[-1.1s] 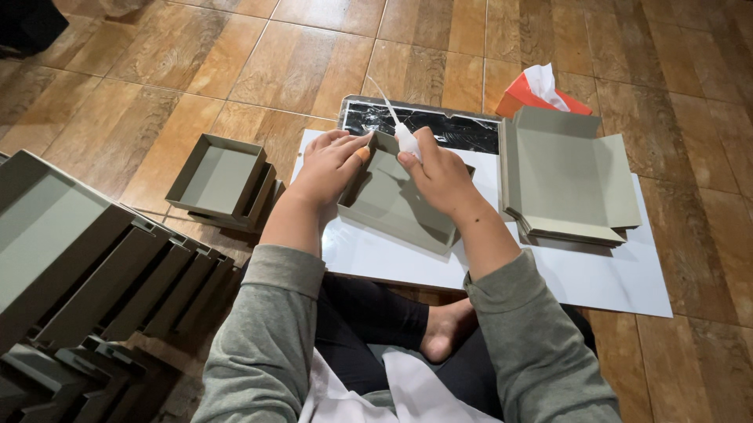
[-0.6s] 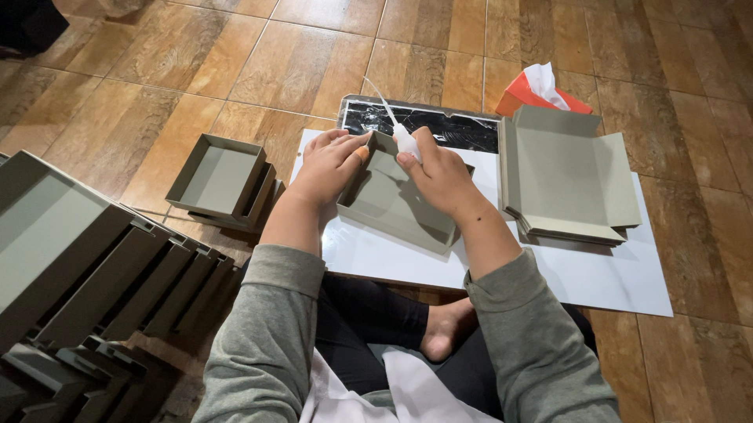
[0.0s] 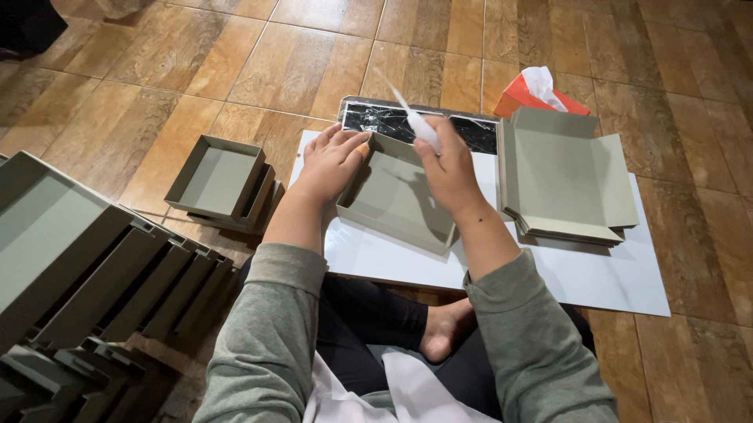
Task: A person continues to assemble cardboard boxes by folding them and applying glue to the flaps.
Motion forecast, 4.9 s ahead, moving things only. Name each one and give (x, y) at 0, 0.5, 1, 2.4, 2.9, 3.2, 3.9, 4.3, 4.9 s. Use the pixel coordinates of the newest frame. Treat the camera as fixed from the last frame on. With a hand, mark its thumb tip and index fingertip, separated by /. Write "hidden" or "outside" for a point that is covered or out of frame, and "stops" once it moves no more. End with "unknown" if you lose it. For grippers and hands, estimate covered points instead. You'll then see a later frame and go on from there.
small grey-green cardboard box tray: (402, 193) (403, 192) (403, 192) (400, 187) (386, 166) (387, 166) (383, 166) (353, 157) (185, 152)
white glue bottle with long nozzle: (424, 132) (411, 158) (405, 158) (479, 112) (454, 122) (454, 122) (458, 123) (445, 123) (443, 127)
left hand: (361, 151)/(370, 138) (362, 150)/(370, 137) (365, 149)/(371, 138) (357, 148)/(360, 139) (332, 139)/(330, 130) (332, 139)/(329, 128) (348, 165)/(326, 163) (313, 170)/(287, 151) (219, 168)/(224, 175)
right hand: (420, 140)/(420, 125) (409, 161)/(406, 153) (405, 160)/(404, 154) (472, 114)/(478, 107) (442, 125)/(451, 134) (443, 124)/(448, 134) (447, 123)/(453, 138) (436, 125)/(441, 132) (435, 123)/(438, 136)

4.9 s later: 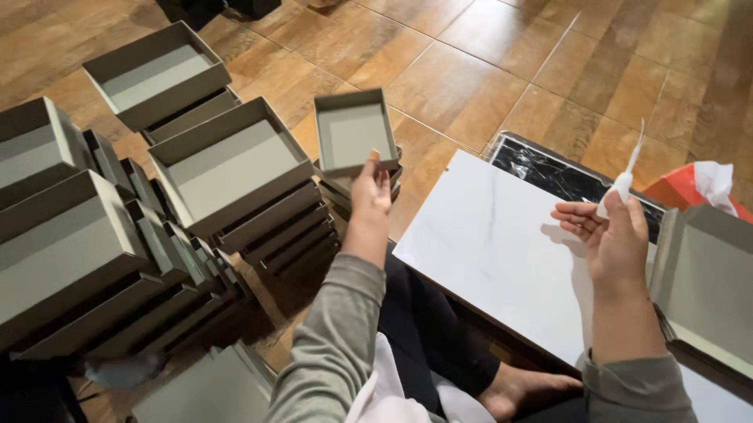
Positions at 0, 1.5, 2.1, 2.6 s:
small grey-green cardboard box tray: (354, 133) (354, 153) stops
left hand: (373, 155)/(370, 162) (373, 165)/(381, 174) (374, 166)/(379, 173) (393, 166)/(396, 175)

